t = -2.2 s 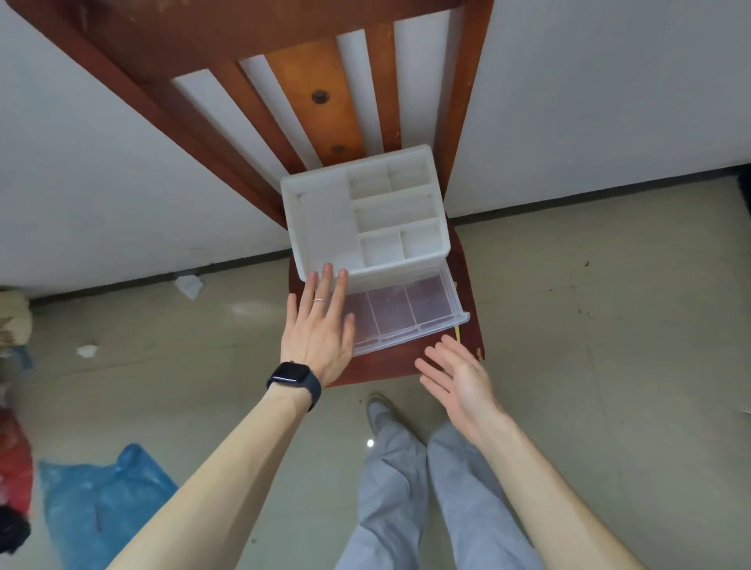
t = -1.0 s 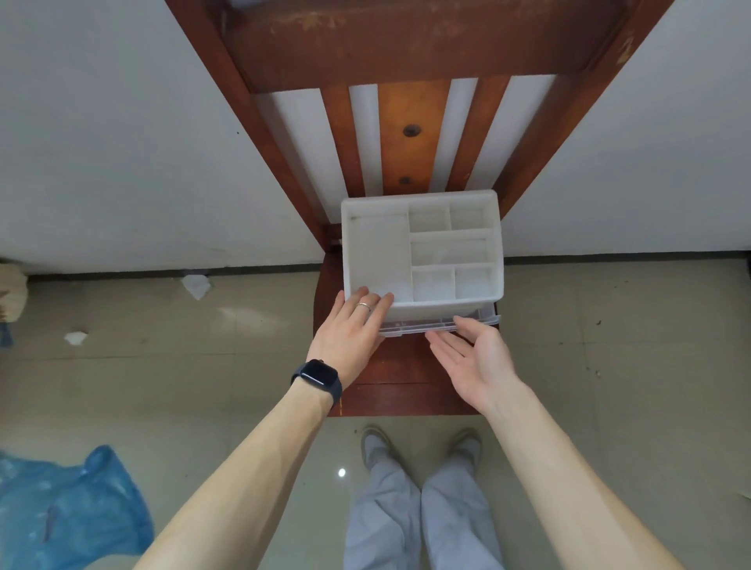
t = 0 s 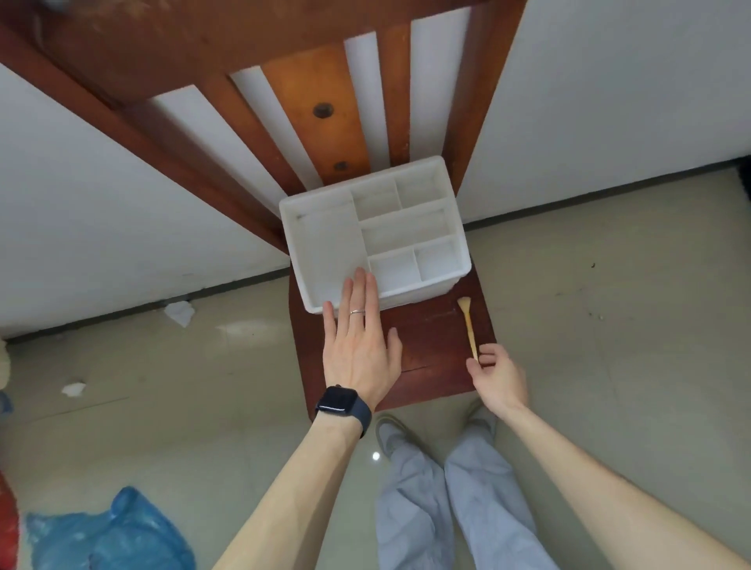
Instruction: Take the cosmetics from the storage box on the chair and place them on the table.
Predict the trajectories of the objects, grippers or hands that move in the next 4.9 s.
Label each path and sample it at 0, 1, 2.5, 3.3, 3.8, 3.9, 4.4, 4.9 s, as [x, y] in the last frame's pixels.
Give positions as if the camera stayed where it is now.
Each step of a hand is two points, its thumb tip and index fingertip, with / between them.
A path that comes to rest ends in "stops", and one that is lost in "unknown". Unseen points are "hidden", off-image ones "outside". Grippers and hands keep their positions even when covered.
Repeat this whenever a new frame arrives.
yellow makeup brush: [469, 328] [600, 276] hidden hidden hidden hidden hidden hidden
left hand: [389, 330]/[366, 276] [363, 303]/[347, 241] unknown
right hand: [468, 362]/[475, 352] [598, 293]/[593, 307] unknown

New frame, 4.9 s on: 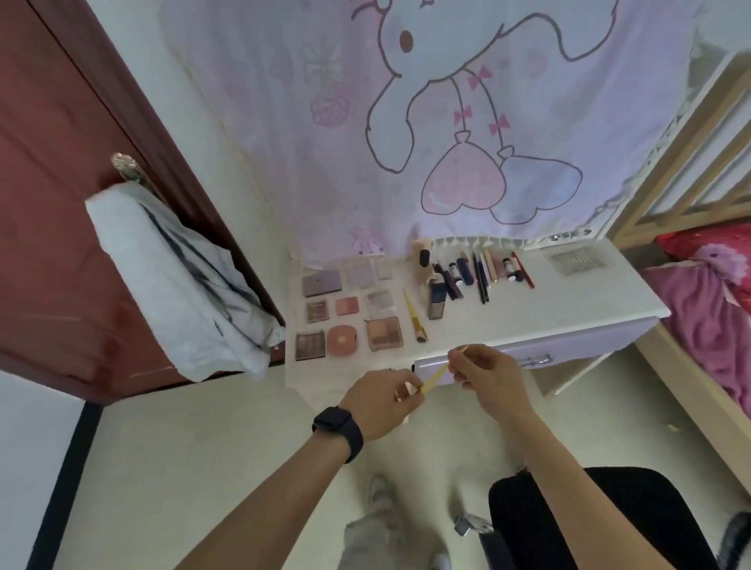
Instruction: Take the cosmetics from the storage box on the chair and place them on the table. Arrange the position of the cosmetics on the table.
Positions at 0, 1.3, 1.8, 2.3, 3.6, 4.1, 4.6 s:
yellow makeup brush: [433, 378] [410, 309] [411, 310] [414, 308] hidden [423, 328] [423, 328]
left hand: [421, 393]/[423, 394] [409, 311]/[409, 320] [419, 323]/[408, 313] [420, 323]/[413, 317] [580, 278]/[573, 259] [583, 279]/[574, 264] [581, 277]/[576, 265]
right hand: [452, 353]/[450, 363] [461, 327]/[455, 309] [463, 331]/[455, 315] [466, 329]/[453, 311] [594, 263]/[597, 254] [598, 282]/[607, 262] [601, 280]/[607, 263]

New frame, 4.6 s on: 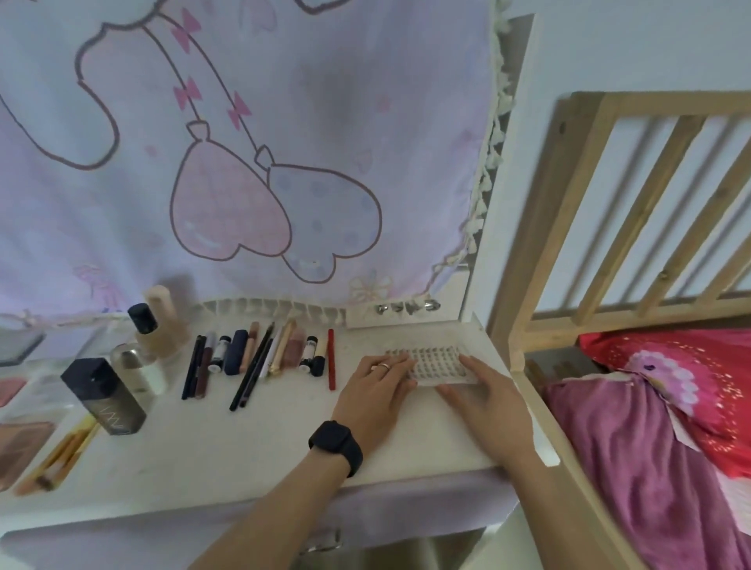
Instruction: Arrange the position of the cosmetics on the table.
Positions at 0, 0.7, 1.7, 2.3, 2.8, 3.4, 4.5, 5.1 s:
false eyelash tray: [432, 365] [438, 374] [461, 363] [444, 375] [445, 373] [427, 370] stops
clear eyelash box lid: [432, 365] [438, 373] [459, 360] [441, 371] [428, 356] [422, 307] [426, 302] [401, 306]
left hand: [410, 377]/[410, 356] [426, 405]/[425, 373] [427, 367]/[432, 362] [440, 374]/[447, 356] [426, 352]/[430, 349] [394, 304]/[405, 312] [390, 302]/[409, 284] [312, 404]/[319, 380]
right hand: [442, 385]/[459, 356] [451, 403]/[463, 368] [435, 366]/[471, 328] [439, 371]/[465, 328] [444, 371]/[464, 330] [430, 385]/[466, 358] [448, 398]/[479, 383] [409, 445]/[413, 422]

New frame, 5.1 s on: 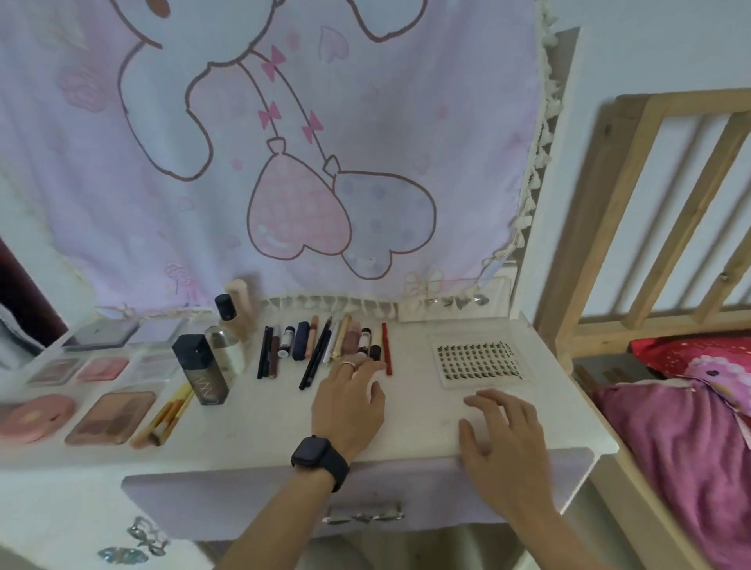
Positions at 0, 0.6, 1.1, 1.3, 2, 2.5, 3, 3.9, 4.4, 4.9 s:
red eyeliner pen: [386, 349] [381, 344] [369, 403] [368, 402] [369, 417] [365, 393] [388, 365] [408, 354] [421, 351] [423, 356]
small red pen cap: hidden hidden [405, 403] [400, 401] [395, 415] [410, 388] [436, 363] [464, 356] [432, 358] [432, 358]
left hand: [374, 383]/[380, 362] [350, 403]/[349, 378] [363, 404]/[360, 389] [361, 402]/[356, 397] [375, 415]/[355, 426] [351, 408]/[363, 377] [393, 354]/[392, 348] [417, 365]/[416, 343] [425, 372]/[420, 353] [432, 373]/[425, 353]
right hand: [467, 424]/[470, 403] [398, 355]/[411, 360] [399, 401]/[395, 404] [394, 399]/[389, 404] [392, 410]/[387, 414] [412, 390]/[404, 389] [438, 367]/[435, 362] [462, 370]/[463, 358] [467, 386]/[458, 379] [468, 386]/[459, 378]

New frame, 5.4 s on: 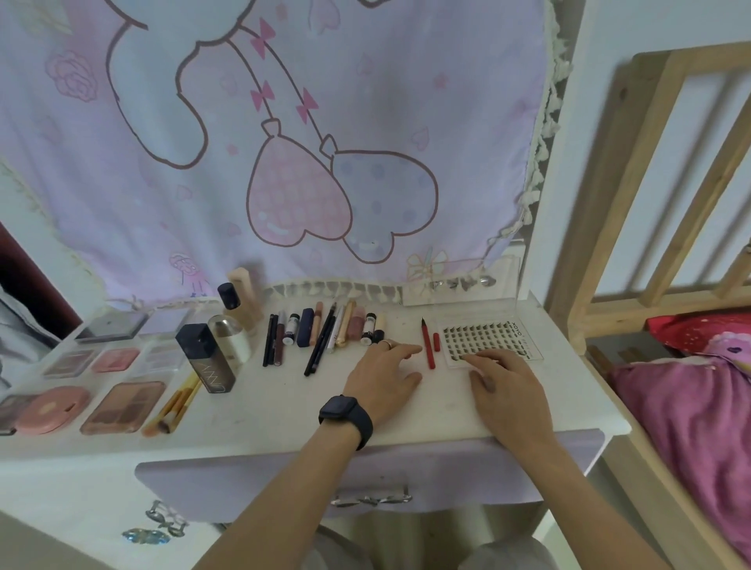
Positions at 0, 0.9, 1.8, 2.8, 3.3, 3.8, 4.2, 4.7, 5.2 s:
cream lip gloss tube: [380, 321] hidden [413, 399] [409, 377] [399, 393] [395, 381] stops
black lip gloss applicator cap: [378, 336] hidden [387, 393] [415, 377] [407, 392] [405, 379] [405, 381] [408, 383] [420, 372]
left hand: [418, 369]/[420, 343] [395, 356]/[385, 345] [392, 398]/[398, 385] [400, 371]/[401, 379] [389, 369]/[372, 405] [380, 363]/[369, 395] [382, 363]/[372, 398] [383, 363]/[373, 400] [379, 361]/[367, 396]
right hand: [476, 378]/[470, 361] [443, 407]/[447, 388] [426, 405]/[419, 390] [416, 353]/[412, 397] [409, 369]/[419, 411] [410, 360]/[415, 390] [409, 361]/[409, 386] [411, 375]/[406, 377] [423, 370]/[413, 364]

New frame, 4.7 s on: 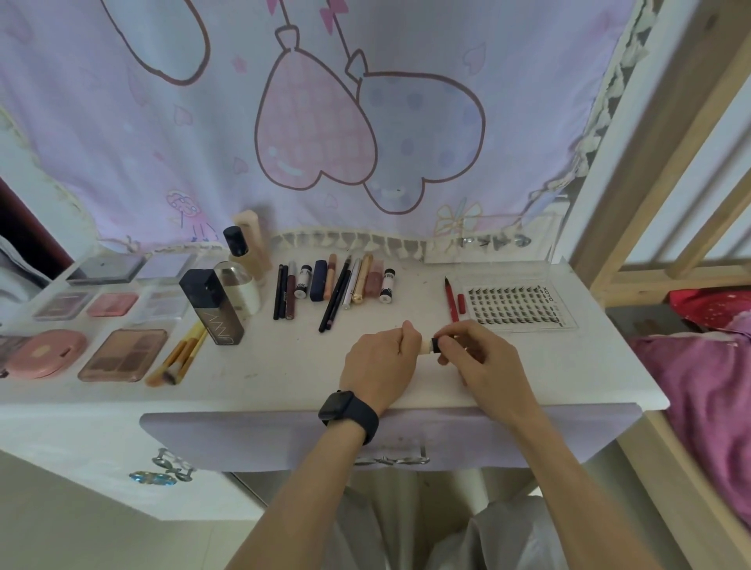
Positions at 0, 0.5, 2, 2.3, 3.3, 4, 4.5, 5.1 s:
cream lip gloss tube: [425, 347] [423, 341] [488, 333] stops
black lip gloss applicator cap: [437, 346] [450, 335] [522, 331] [507, 337] stops
white tube with black ends: [387, 284] [387, 284] [387, 284] [387, 284] [387, 284] [387, 284] [379, 316] [405, 351]
left hand: [407, 323]/[397, 362] [403, 321]/[391, 358] [497, 341]/[483, 342] [489, 343]/[477, 328] [487, 340]/[469, 331] [395, 298]/[383, 272] [384, 314]/[374, 298] [396, 344]/[405, 336]
right hand: [440, 337]/[435, 339] [454, 333]/[444, 326] [514, 339]/[522, 321] [504, 342]/[507, 329] [498, 342]/[509, 334] [402, 375]/[402, 346] [404, 378]/[404, 348] [416, 336]/[415, 349]

